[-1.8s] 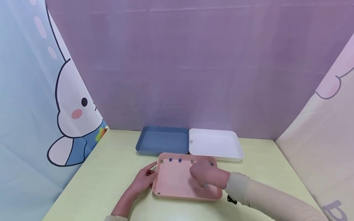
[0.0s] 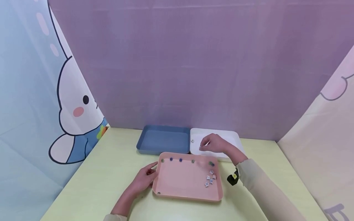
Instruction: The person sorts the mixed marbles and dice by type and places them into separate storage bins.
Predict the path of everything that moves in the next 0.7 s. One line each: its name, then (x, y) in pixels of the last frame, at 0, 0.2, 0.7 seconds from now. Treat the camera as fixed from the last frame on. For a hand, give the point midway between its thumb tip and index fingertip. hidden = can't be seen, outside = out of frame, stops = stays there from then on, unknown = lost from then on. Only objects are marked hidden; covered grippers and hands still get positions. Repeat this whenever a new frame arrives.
small white die: (200, 149) (201, 145) (203, 137)
right hand: (199, 149) (199, 145) (203, 137)

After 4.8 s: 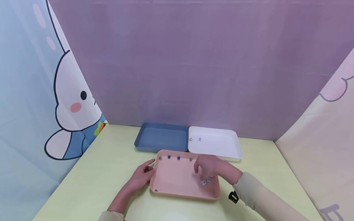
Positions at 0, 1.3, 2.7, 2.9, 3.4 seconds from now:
small white die: (204, 182) (200, 180) (199, 164) (200, 160) (203, 152)
right hand: (198, 177) (201, 179) (199, 166) (199, 161) (202, 153)

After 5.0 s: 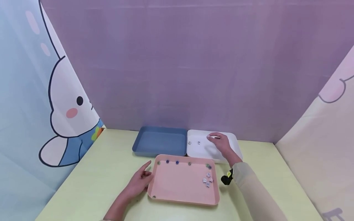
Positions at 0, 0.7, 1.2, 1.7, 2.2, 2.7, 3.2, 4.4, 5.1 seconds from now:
small white die: (208, 136) (206, 138) (206, 144) stops
small white die: (205, 180) (205, 180) (205, 180) (205, 180) (205, 180) (205, 180) hidden hidden (200, 163)
right hand: (207, 137) (206, 138) (206, 137) (207, 139) (200, 151) (200, 166) (204, 180) (203, 177) (199, 164)

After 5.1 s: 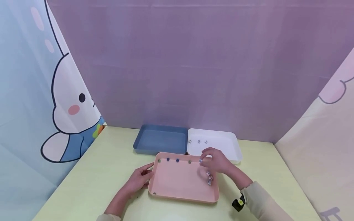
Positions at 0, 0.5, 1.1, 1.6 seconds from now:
small white die: (200, 161) (204, 152) (207, 144) (207, 143)
right hand: (199, 163) (203, 153) (206, 145) (206, 143)

